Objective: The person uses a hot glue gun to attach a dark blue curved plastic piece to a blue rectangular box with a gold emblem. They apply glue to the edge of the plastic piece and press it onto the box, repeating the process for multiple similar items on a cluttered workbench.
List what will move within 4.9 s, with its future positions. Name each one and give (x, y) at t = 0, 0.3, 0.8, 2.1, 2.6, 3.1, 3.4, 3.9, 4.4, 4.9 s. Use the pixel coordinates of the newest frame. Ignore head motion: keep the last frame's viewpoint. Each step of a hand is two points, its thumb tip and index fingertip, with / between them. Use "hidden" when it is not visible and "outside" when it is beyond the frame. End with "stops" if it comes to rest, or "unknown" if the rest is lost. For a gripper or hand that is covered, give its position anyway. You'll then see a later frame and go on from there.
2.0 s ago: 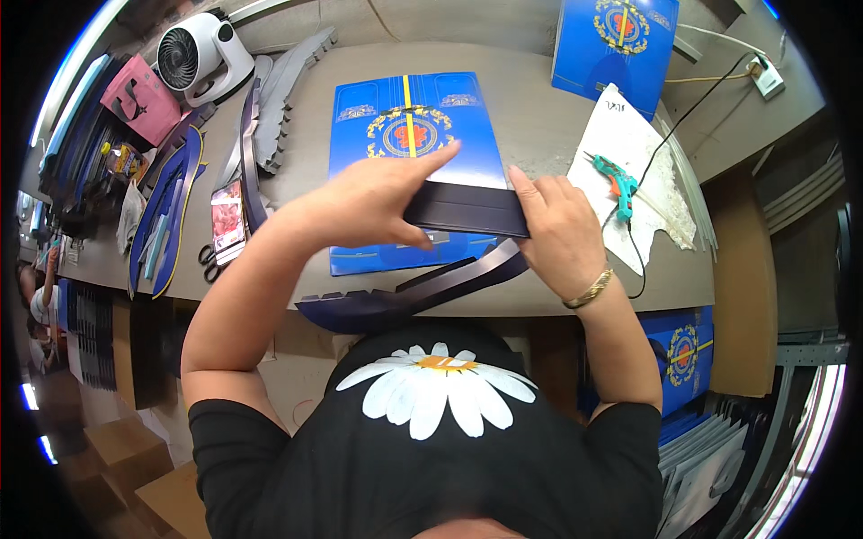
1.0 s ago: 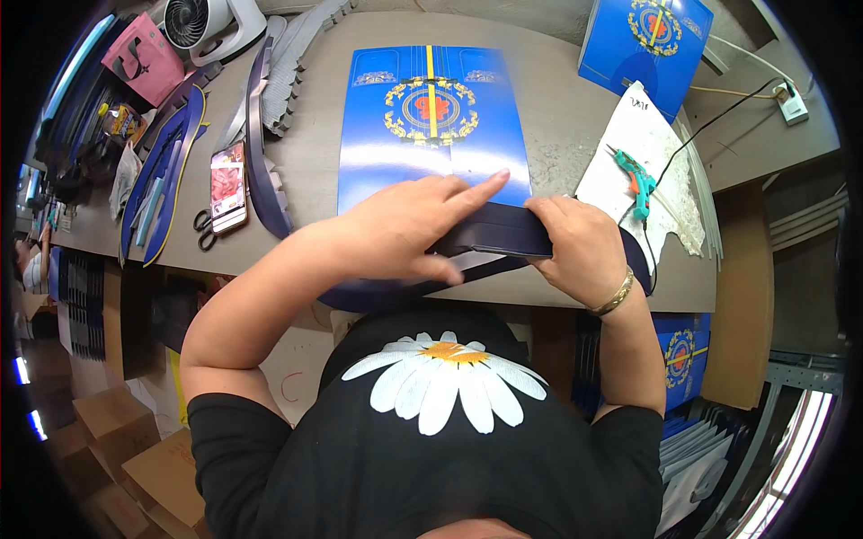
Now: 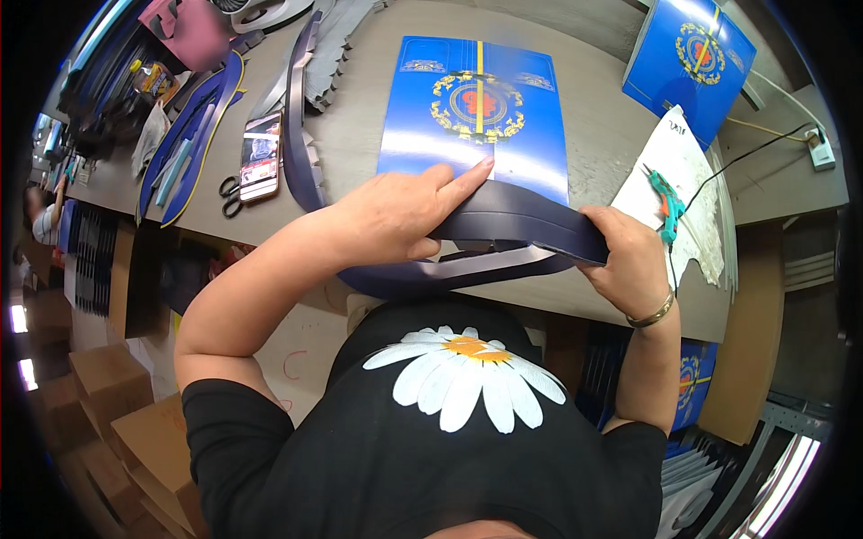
dark blue curved notched strip: (584, 239) (588, 240) (589, 236) (540, 236) (547, 226) (519, 229) (522, 193) (509, 205) (520, 234) (517, 212)
left hand: (421, 244)/(487, 159) (399, 257)/(460, 156) (397, 226)/(455, 150) (510, 236)/(543, 195) (490, 207)/(513, 171) (480, 249)/(510, 174) (245, 164)/(262, 140) (400, 222)/(424, 117) (434, 236)/(478, 173) (400, 203)/(424, 125)
right hand: (581, 254)/(583, 215) (583, 254)/(587, 213) (583, 252)/(588, 213) (537, 260)/(563, 209) (569, 264)/(587, 236) (547, 255)/(547, 214) (567, 243)/(573, 204) (556, 250)/(557, 212) (548, 257)/(550, 230) (575, 239)/(576, 220)

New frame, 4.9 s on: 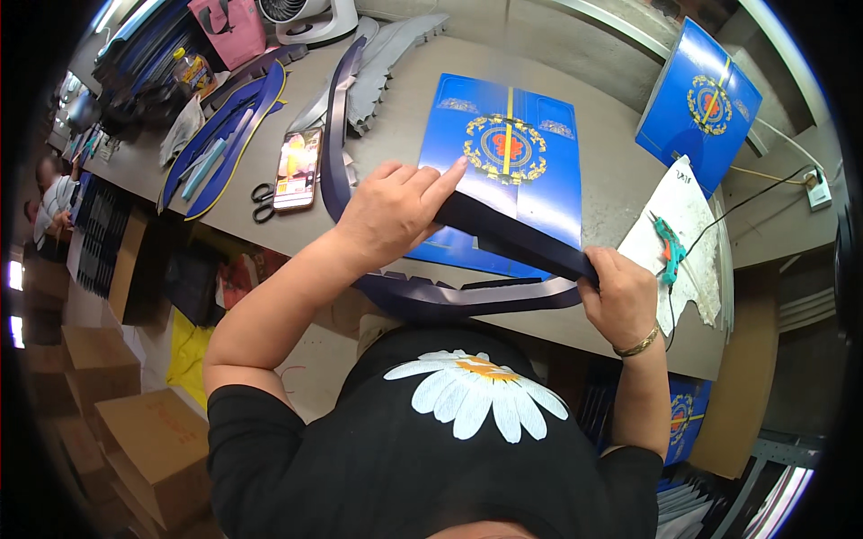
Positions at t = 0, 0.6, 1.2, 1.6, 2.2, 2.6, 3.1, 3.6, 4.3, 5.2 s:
dark blue curved notched strip: (539, 249) (540, 252) (549, 239) (548, 258) (541, 229) (511, 180) (272, 98) (269, 132) (278, 113) (278, 113)
left hand: (434, 231)/(467, 162) (433, 226)/(475, 162) (401, 208)/(418, 154) (431, 232)/(472, 182) (449, 221)/(467, 196) (431, 208)/(451, 178) (274, 131)/(261, 122) (273, 155)/(262, 137) (238, 100)/(231, 72) (235, 99)/(234, 65)
right hand: (587, 277)/(589, 259) (578, 284)/(583, 264) (588, 269)/(595, 247) (572, 266)/(574, 258) (581, 245)/(587, 224) (568, 193)/(573, 135) (568, 231)/(581, 192) (574, 238)/(586, 209) (578, 247)/(591, 216) (581, 249)/(593, 217)

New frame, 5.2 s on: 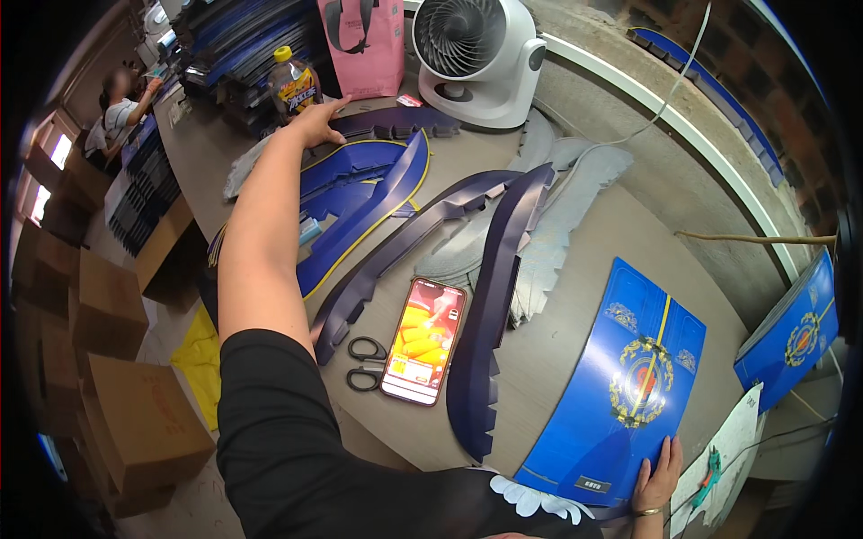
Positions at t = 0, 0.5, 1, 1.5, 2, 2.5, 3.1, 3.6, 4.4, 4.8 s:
dark blue curved notched strip: (368, 120) (368, 120) (368, 120) (368, 120) (364, 120) (357, 65) (615, 417) (621, 411) (617, 433) (616, 432)
left hand: (339, 143)/(349, 94) (340, 145)/(348, 94) (337, 142)/(346, 93) (337, 141)/(344, 89) (338, 140)/(342, 84) (337, 92)/(356, 44) (606, 442)/(627, 401) (589, 394)/(601, 373) (581, 433)/(582, 429) (585, 438)/(596, 427)
right hand: (647, 464)/(670, 439) (646, 464)/(670, 439) (646, 464)/(670, 439) (646, 465)/(669, 439) (645, 465)/(669, 439) (640, 462)/(666, 438) (622, 451)/(653, 422) (646, 429)/(649, 426) (620, 450)/(626, 449) (617, 451)/(621, 443)

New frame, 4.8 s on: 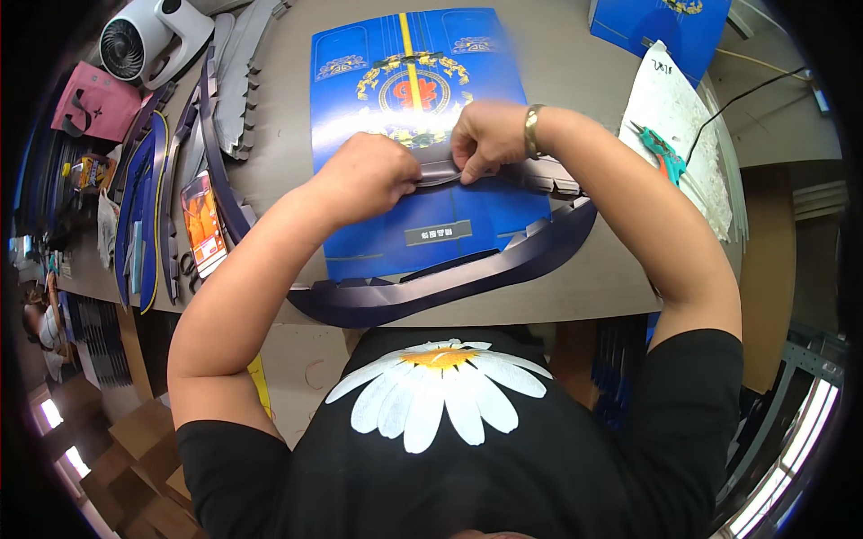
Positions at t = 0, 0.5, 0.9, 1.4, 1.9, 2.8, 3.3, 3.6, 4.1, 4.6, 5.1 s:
dark blue curved notched strip: (436, 164) (429, 157) (411, 151) (419, 155) (408, 149) (432, 141) (441, 148) (459, 198) (459, 198) (433, 139) (443, 171)
left hand: (400, 193)/(410, 175) (413, 188)/(420, 129) (415, 175)/(418, 137) (417, 173)/(407, 100) (399, 167)/(383, 70) (400, 175)/(373, 85) (477, 154)/(486, 76) (570, 265)/(619, 184) (561, 271)/(626, 250) (470, 165)/(475, 85) (468, 183)/(495, 99)
right hand: (466, 185)/(469, 174) (460, 181)/(473, 167) (415, 134)/(426, 121) (403, 120)/(425, 121) (385, 134)/(411, 125) (512, 141)/(507, 104) (611, 247)/(617, 199) (618, 277)/(617, 225) (591, 266)/(584, 237) (560, 292)/(555, 265) (548, 220)/(577, 144)

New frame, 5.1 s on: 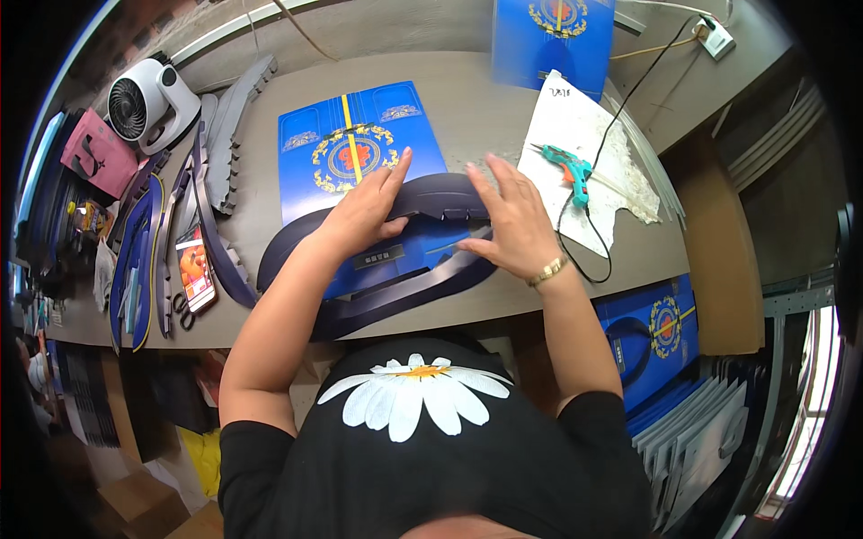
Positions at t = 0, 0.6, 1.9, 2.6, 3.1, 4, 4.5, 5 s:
dark blue curved notched strip: (378, 208) (348, 216) (363, 243) (366, 229) (368, 220) (370, 228) (395, 225) (425, 237)
left hand: (402, 220)/(409, 149) (423, 237)/(449, 149) (457, 269)/(462, 200) (441, 242)/(462, 195) (425, 240)/(464, 197) (447, 260)/(475, 199) (450, 269)/(471, 163) (413, 270)/(407, 224)
right hand: (468, 236)/(471, 167) (450, 236)/(451, 161) (470, 246)/(473, 196) (471, 266)/(474, 202) (484, 270)/(480, 205) (500, 281)/(497, 213) (523, 241)/(516, 194) (446, 266)/(431, 196)

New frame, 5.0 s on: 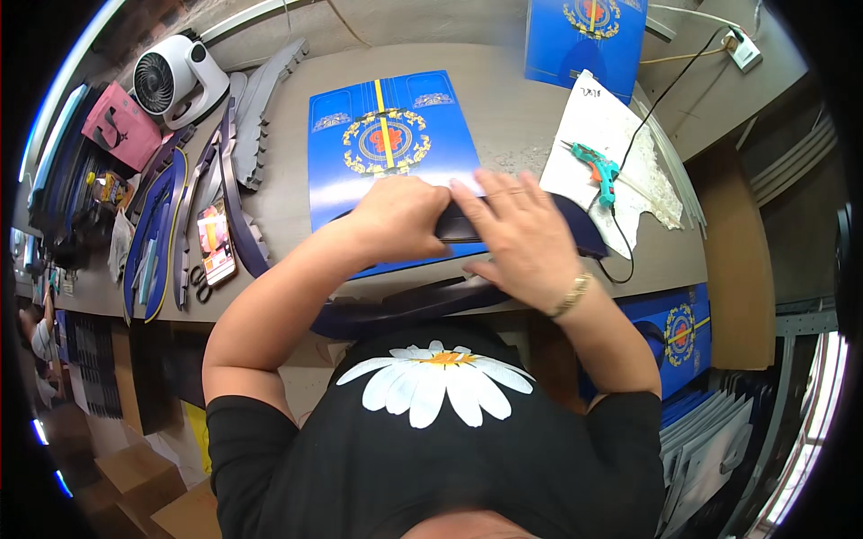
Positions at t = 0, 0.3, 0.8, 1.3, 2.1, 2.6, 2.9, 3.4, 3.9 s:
dark blue curved notched strip: (456, 222) (463, 223) (476, 221) (493, 208) (504, 198) (510, 198) (498, 201) (450, 225) (449, 207)
left hand: (440, 255)/(436, 209) (415, 277)/(454, 181) (432, 255)/(467, 173) (408, 232)/(436, 151) (385, 251)/(412, 152) (365, 234)/(404, 157) (375, 239)/(407, 166) (417, 255)/(433, 174) (193, 237)/(195, 209)
right hand: (473, 253)/(464, 181) (499, 214)/(489, 192) (514, 214)/(509, 208) (523, 209)/(517, 195) (540, 197)/(525, 178) (542, 201)/(528, 179) (534, 206)/(520, 186) (478, 243)/(464, 198) (484, 236)/(479, 196)

